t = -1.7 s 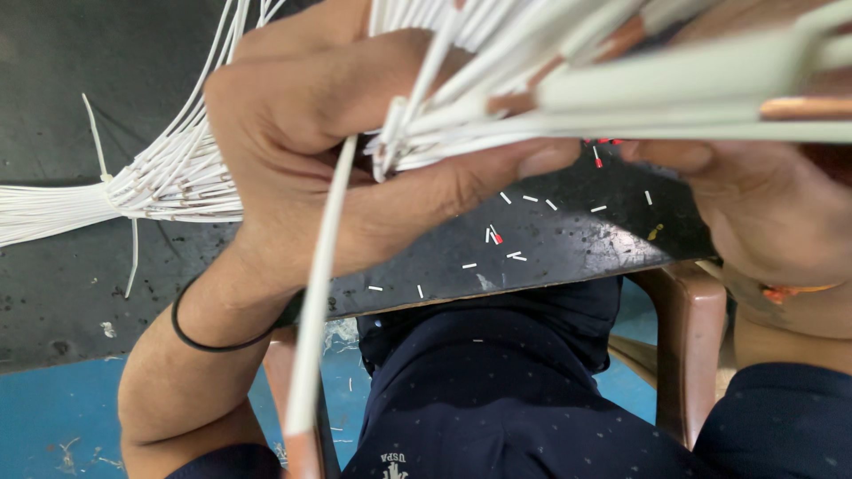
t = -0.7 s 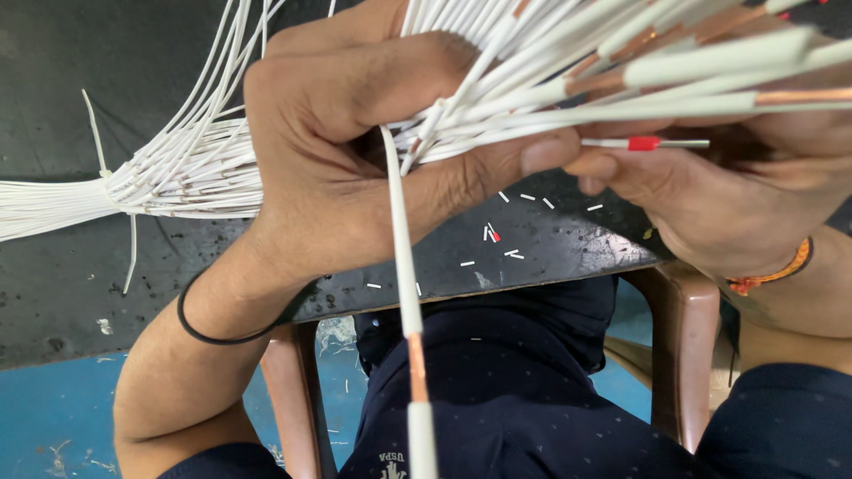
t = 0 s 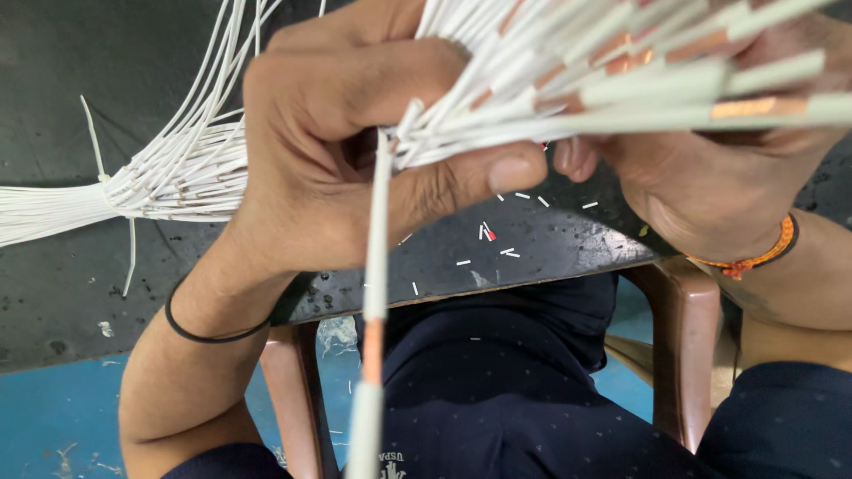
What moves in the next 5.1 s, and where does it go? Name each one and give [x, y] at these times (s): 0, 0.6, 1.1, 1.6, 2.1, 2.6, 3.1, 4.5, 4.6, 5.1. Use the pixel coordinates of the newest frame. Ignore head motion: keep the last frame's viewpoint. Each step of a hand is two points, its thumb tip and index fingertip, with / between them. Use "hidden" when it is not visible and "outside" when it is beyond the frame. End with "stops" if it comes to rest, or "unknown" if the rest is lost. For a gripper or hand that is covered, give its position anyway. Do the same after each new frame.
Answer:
bundle of white wires with stripped, red-tipped ends: [513, 73] [496, 77] [495, 84] [466, 73] [451, 81] [446, 40] [452, 38] [460, 36] stops
red wire ferrule: [491, 236] [491, 236] [491, 236] [491, 236] [548, 199] [612, 157] [685, 109] [645, 77] [647, 83] [655, 111]
left hand: [523, 191]/[500, 147] [527, 176]/[505, 135] [540, 168]/[500, 119] [501, 166]/[469, 115] [501, 133]/[468, 71] [514, 119]/[487, 85] [514, 129]/[480, 103] [504, 158]/[473, 140] stops
right hand: [584, 95]/[611, 57] [648, 106]/[634, 69] [719, 133]/[667, 118] [578, 195]/[555, 152] [510, 232]/[497, 204] [497, 250]/[499, 241] [702, 110]/[755, 24] [726, 62]/[658, 63] [709, 64]/[646, 64] [719, 85]/[672, 86]

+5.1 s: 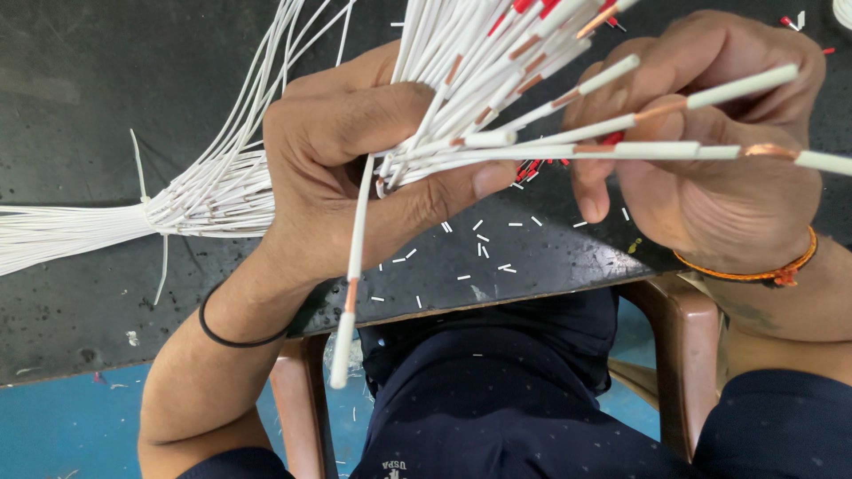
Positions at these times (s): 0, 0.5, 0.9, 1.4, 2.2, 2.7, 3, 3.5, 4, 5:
bundle of white wires with stripped, red-tipped ends: [463, 80] [464, 79] [465, 80] [474, 78] [451, 25] outside outside [469, 43] [443, 27] [435, 40]
red wire ferrule: [612, 137] [614, 157] [609, 160] [571, 153] [567, 74] [549, 21] [585, 17] hidden hidden hidden
left hand: [499, 181]/[474, 161] [499, 180]/[473, 156] [502, 183]/[482, 148] [507, 179]/[481, 155] [448, 134]/[472, 121] [452, 94]/[466, 68] [436, 91]/[463, 75] [479, 182]/[486, 137] [447, 165]/[474, 113] [469, 172]/[489, 109]
right hand: [669, 118]/[637, 118] [692, 139]/[659, 112] [657, 147]/[631, 123] [592, 154]/[616, 124] [552, 69]/[555, 49] [510, 39]/[521, 54] [558, 40]/[564, 71] [572, 43]/[568, 38] [524, 52]/[534, 39] [525, 43]/[539, 43]

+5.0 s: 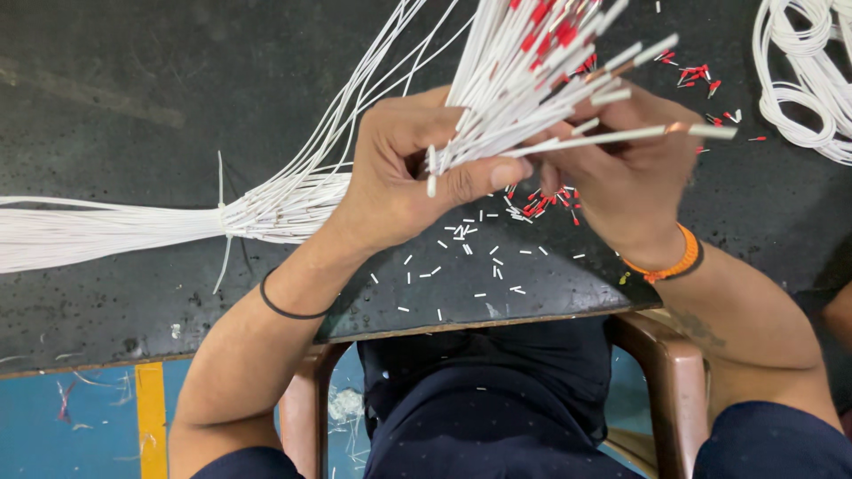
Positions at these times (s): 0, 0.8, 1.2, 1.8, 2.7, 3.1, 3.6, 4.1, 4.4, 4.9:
bundle of white wires with stripped, red-tipped ends: [499, 96] [496, 97] [490, 100] [445, 97] [459, 83] [308, 56] [248, 61] [242, 60] [245, 63] [385, 81]
left hand: [514, 184]/[530, 143] [516, 170]/[513, 153] [518, 175]/[511, 156] [506, 133]/[489, 121] [500, 146]/[489, 115] [356, 155]/[338, 129] [307, 127]/[275, 167] [289, 128]/[259, 154] [301, 137]/[269, 164] [423, 154]/[410, 141]
right hand: [548, 109]/[558, 110] [562, 154]/[558, 134] [583, 138]/[589, 132] [567, 174]/[550, 136] [517, 175]/[516, 170] [475, 137]/[479, 128] [482, 129]/[467, 97] [555, 106]/[557, 67] [510, 120]/[505, 90] [546, 116]/[538, 98]

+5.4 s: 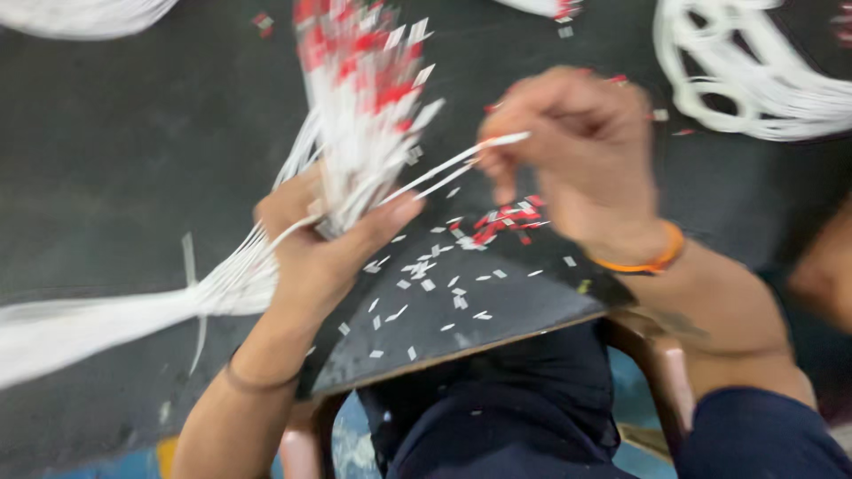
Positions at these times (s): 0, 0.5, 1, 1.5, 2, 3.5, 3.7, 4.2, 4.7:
bundle of white wires with stripped, red-tipped ends: [357, 153] [341, 151] [360, 142] [370, 144] [255, 160] [217, 146] [224, 144] [233, 145] [383, 157]
red wire ferrule: hidden [475, 132] [476, 123] [490, 110] hidden hidden hidden hidden [495, 145]
left hand: [405, 210]/[384, 194] [396, 203]/[382, 201] [403, 209]/[389, 194] [413, 202]/[398, 186] [315, 218]/[302, 214] [276, 199]/[257, 240] [282, 201]/[264, 242] [298, 192]/[298, 215] [427, 213]/[413, 185]
right hand: [510, 118]/[507, 138] [504, 113]/[498, 123] [503, 103]/[496, 114] [521, 88]/[507, 102] [473, 123]/[448, 132] [444, 148]/[426, 161] [443, 151]/[424, 164] [438, 146]/[420, 151] [525, 121]/[519, 139]

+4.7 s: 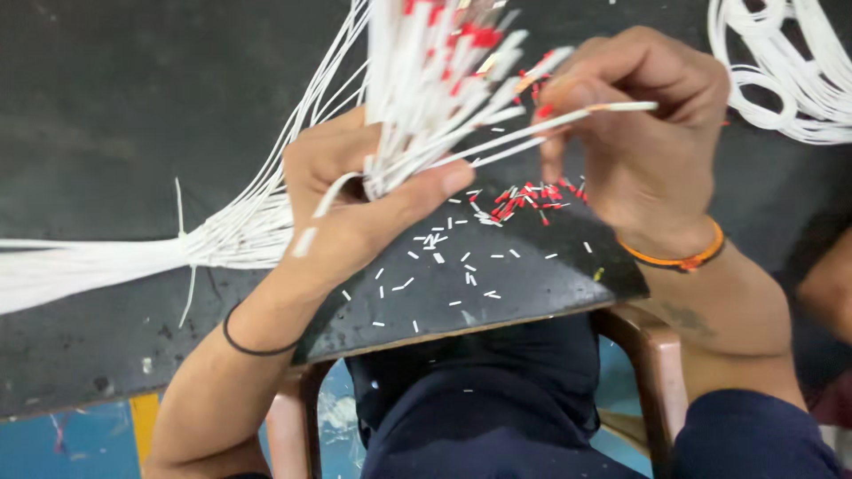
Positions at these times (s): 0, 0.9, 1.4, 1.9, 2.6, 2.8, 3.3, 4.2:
bundle of white wires with stripped, red-tipped ends: [415, 113] [421, 132] [421, 132] [421, 132] [418, 127] [416, 128] [440, 128] [422, 127]
red wire ferrule: [545, 112] [565, 140] [584, 159] [585, 163] [570, 170] [555, 165] hidden hidden
left hand: [458, 181]/[446, 148] [467, 203]/[458, 164] [462, 201]/[454, 153] [466, 200]/[455, 151] [464, 194]/[453, 149] [464, 194]/[453, 149] [473, 203]/[459, 175] [462, 190]/[459, 179]
right hand: [587, 87]/[571, 108] [604, 108]/[577, 143] [627, 118]/[601, 138] [622, 125]/[609, 156] [578, 190]/[584, 160] [553, 182]/[558, 145] [548, 163]/[578, 148] [515, 154]/[519, 144]

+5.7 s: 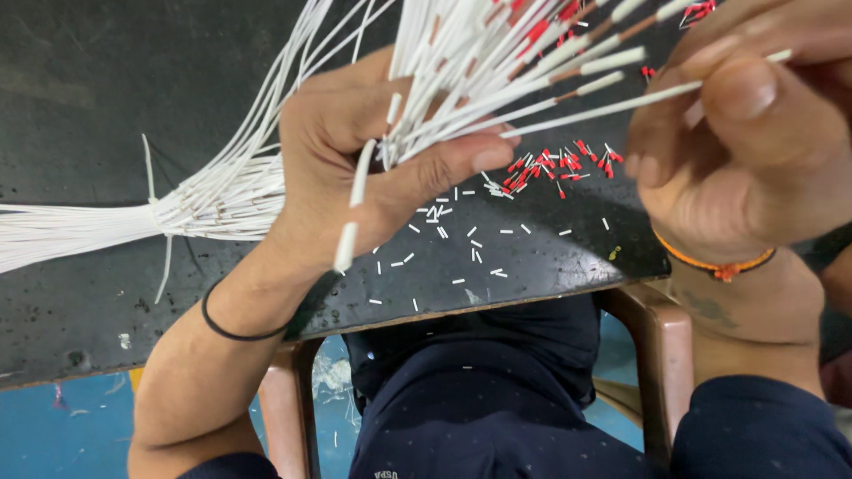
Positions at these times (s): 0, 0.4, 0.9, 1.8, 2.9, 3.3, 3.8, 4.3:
bundle of white wires with stripped, red-tipped ends: [446, 77] [402, 84] [403, 94] [400, 89] [383, 80] [376, 83] stops
red wire ferrule: hidden hidden hidden hidden hidden [693, 37] [705, 64] [720, 101]
left hand: [497, 160]/[487, 127] [479, 112]/[467, 101] [486, 117]/[479, 112] [476, 133]/[468, 118] [451, 136]/[443, 126] [449, 136]/[438, 115] [450, 136]/[430, 134] [444, 140]/[432, 125]
right hand: [752, 83]/[710, 96] [576, 101]/[576, 82] [521, 169]/[496, 165] [617, 78]/[601, 70] [740, 18]/[690, 62] [746, 23]/[688, 73] [772, 40]/[686, 91] [820, 52]/[714, 85]

